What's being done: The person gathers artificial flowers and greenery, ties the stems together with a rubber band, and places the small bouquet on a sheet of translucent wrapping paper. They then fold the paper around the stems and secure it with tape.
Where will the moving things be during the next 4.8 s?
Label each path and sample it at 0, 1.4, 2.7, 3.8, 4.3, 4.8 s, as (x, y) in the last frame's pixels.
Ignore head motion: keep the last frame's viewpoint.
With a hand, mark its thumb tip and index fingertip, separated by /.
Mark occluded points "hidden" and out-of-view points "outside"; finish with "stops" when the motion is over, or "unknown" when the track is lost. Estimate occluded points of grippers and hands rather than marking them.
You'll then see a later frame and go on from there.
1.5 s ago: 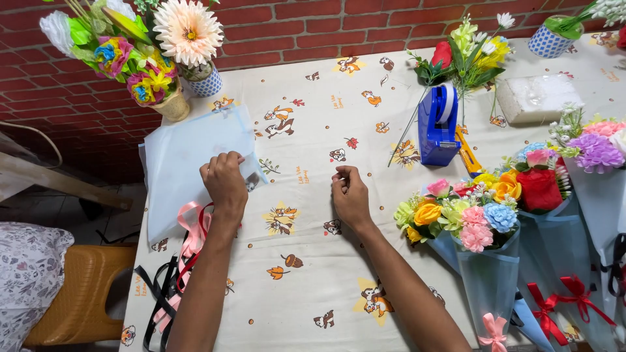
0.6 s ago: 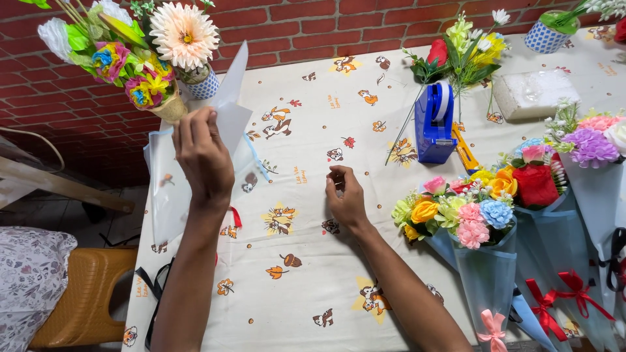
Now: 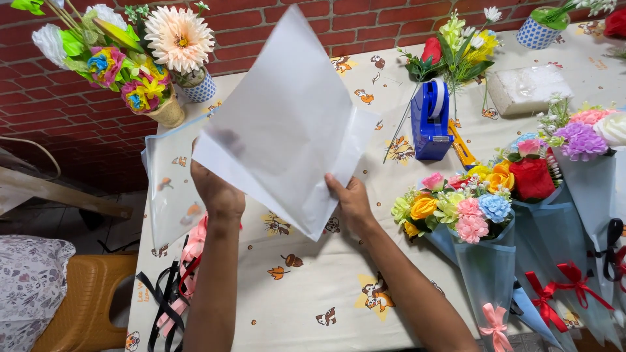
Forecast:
white translucent wrapping sheet: (289, 127) (324, 144) stops
left hand: (204, 140)/(219, 130) (357, 193)/(338, 159) (361, 199)/(338, 160) (364, 199)/(340, 159) (370, 205)/(342, 161) (364, 205)/(344, 166)
right hand: (326, 173)/(324, 180) (364, 160)/(364, 154) (361, 159)/(355, 157) unknown

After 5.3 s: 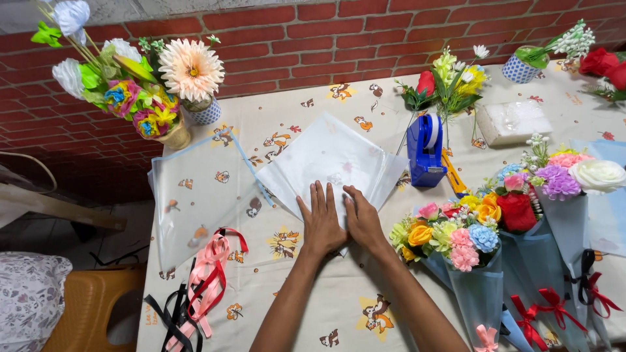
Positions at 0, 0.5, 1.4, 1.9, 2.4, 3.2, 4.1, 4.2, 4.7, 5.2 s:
pale green flower stem: (445, 71) (445, 71) (445, 71) (445, 71) (445, 71) (472, 35) (322, 134) (321, 131) (315, 134) (316, 135)
left hand: (350, 227)/(330, 185) (300, 177)/(290, 165) (350, 202)/(344, 188) (376, 214)/(351, 185) (369, 207)/(345, 178) (375, 206)/(350, 181) (334, 186)/(342, 199) (323, 188)/(334, 195) (311, 189)/(323, 193) (313, 187)/(324, 190)
right hand: (348, 200)/(344, 186) (337, 206)/(345, 187) (353, 195)/(369, 178) (387, 128)/(386, 128) (455, 126)/(452, 130) (464, 104)/(469, 110) (397, 213)/(408, 227) (416, 149)/(430, 174) (442, 131)/(456, 131) (449, 122)/(448, 126)

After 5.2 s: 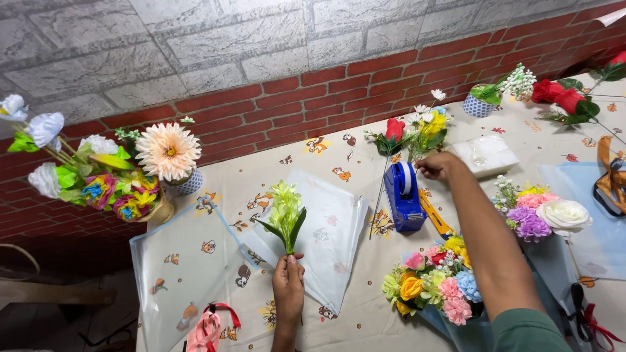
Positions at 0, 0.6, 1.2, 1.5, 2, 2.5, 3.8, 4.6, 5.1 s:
pale green flower stem: (285, 209) (293, 213) (294, 205) (298, 212) (300, 221) (320, 212) (272, 206) (286, 202) (260, 207)
yellow flower stem: (431, 125) (414, 94) (327, 213) (329, 209) (335, 222) (352, 209) (299, 219) (311, 211) (284, 219)
light blue flower stem: (440, 111) (440, 111) (440, 111) (440, 111) (440, 111) (440, 111) (440, 111) (438, 128) (426, 68)
left hand: (291, 256)/(303, 257) (298, 267)/(310, 269) (326, 267)/(331, 268) (329, 271)/(333, 270) (334, 274)/(337, 275) (338, 273)/(341, 264) (302, 265)/(311, 264) (312, 259)/(320, 260) (305, 267)/(312, 267)
right hand: (416, 162)/(416, 165) (434, 166)/(433, 173) (338, 291)/(332, 283) (342, 283)/(336, 279) (336, 290)/(331, 279) (347, 296)/(336, 289) (436, 166)/(432, 152) (419, 158)/(433, 153) (420, 135)/(425, 136)

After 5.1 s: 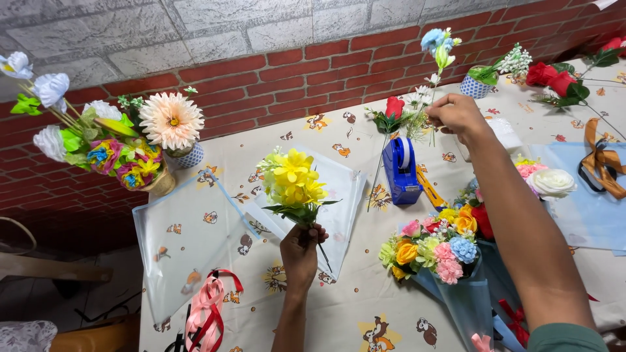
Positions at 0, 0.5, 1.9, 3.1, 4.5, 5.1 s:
pale green flower stem: (273, 171) (264, 185) (300, 184) (312, 180) (287, 179) (277, 186)
yellow flower stem: (296, 181) (289, 183) (331, 184) (344, 180) (314, 179) (301, 186)
light blue flower stem: (436, 45) (310, 115) (309, 168) (322, 166) (293, 162) (282, 165)
left hand: (313, 228)/(320, 229) (314, 238)/(322, 239) (335, 240)/(333, 234) (335, 239)/(341, 238) (322, 236)/(327, 233) (313, 235)/(318, 235)
right hand: (427, 110)/(432, 111) (348, 192)/(346, 186) (335, 243)/(334, 235) (332, 259)/(333, 251) (354, 232)/(353, 230) (416, 157)/(421, 159)

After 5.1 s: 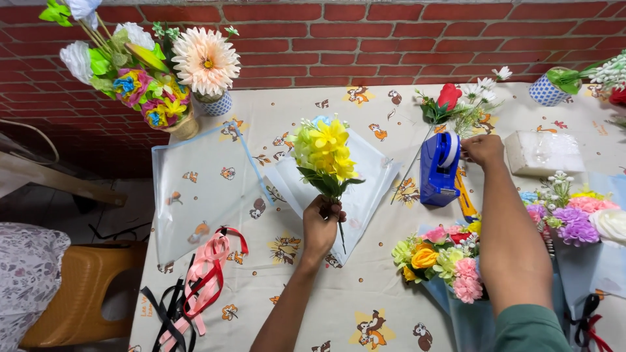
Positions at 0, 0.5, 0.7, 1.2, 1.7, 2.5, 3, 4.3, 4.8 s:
pale green flower stem: (304, 145) (308, 144) (308, 144) (313, 145) (315, 142) (311, 140) (332, 135) (327, 148) (331, 141)
yellow flower stem: (331, 150) (335, 150) (335, 149) (340, 152) (344, 150) (336, 140) (371, 130) (363, 133) (372, 127)
light blue flower stem: (321, 122) (327, 121) (327, 120) (331, 123) (334, 121) (316, 119) hidden (334, 125) (327, 124)
white daisy sprig: (477, 98) (477, 98) (475, 94) (499, 89) (526, 69) (368, 106) (370, 149) stops
left hand: (334, 205)/(339, 207) (336, 203)/(341, 205) (335, 206)/(340, 206) (338, 210)/(344, 208) (341, 211)/(344, 210) (342, 200)/(347, 203) (363, 201)/(366, 201) (371, 197)/(373, 200) (380, 202)/(379, 200)
right hand: (459, 141)/(463, 145) (456, 134)/(461, 136) (452, 138)/(451, 142) (461, 134)/(473, 136) (507, 98)/(509, 100) (378, 192)/(374, 186) (371, 228)/(373, 224) (376, 227)/(376, 223) (379, 225)/(380, 219)

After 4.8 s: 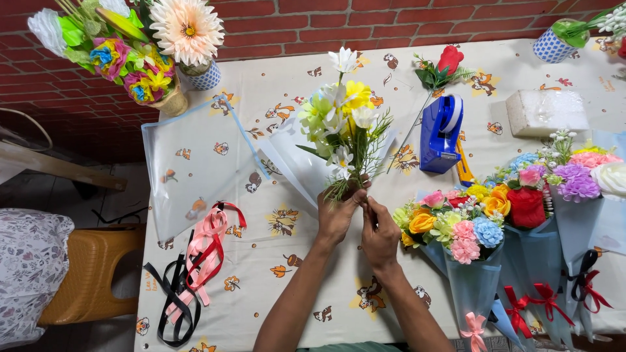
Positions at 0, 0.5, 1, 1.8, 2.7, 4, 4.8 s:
pale green flower stem: (313, 117) (304, 121) (295, 121) (300, 122) (301, 124) (253, 167) (257, 174)
yellow flower stem: (356, 100) (349, 98) (335, 98) (340, 98) (338, 105) (268, 137) (266, 143)
light blue flower stem: (308, 99) (301, 98) (293, 97) (298, 97) hidden hidden hidden
white daisy sprig: (348, 122) (342, 119) (333, 119) (335, 118) (333, 121) (269, 163) (272, 157)
left hand: (367, 182)/(366, 179) (363, 183)/(358, 176) (355, 179)/(353, 173) (361, 181)/(358, 176) (363, 184)/(361, 181) (353, 183)/(350, 189) (350, 188)/(350, 181)
right hand: (368, 205)/(368, 199) (358, 212)/(362, 206) (359, 216)/(362, 202) (361, 210)/(360, 210) (364, 203)/(359, 206) (375, 204)/(364, 196) (372, 198)/(364, 202)

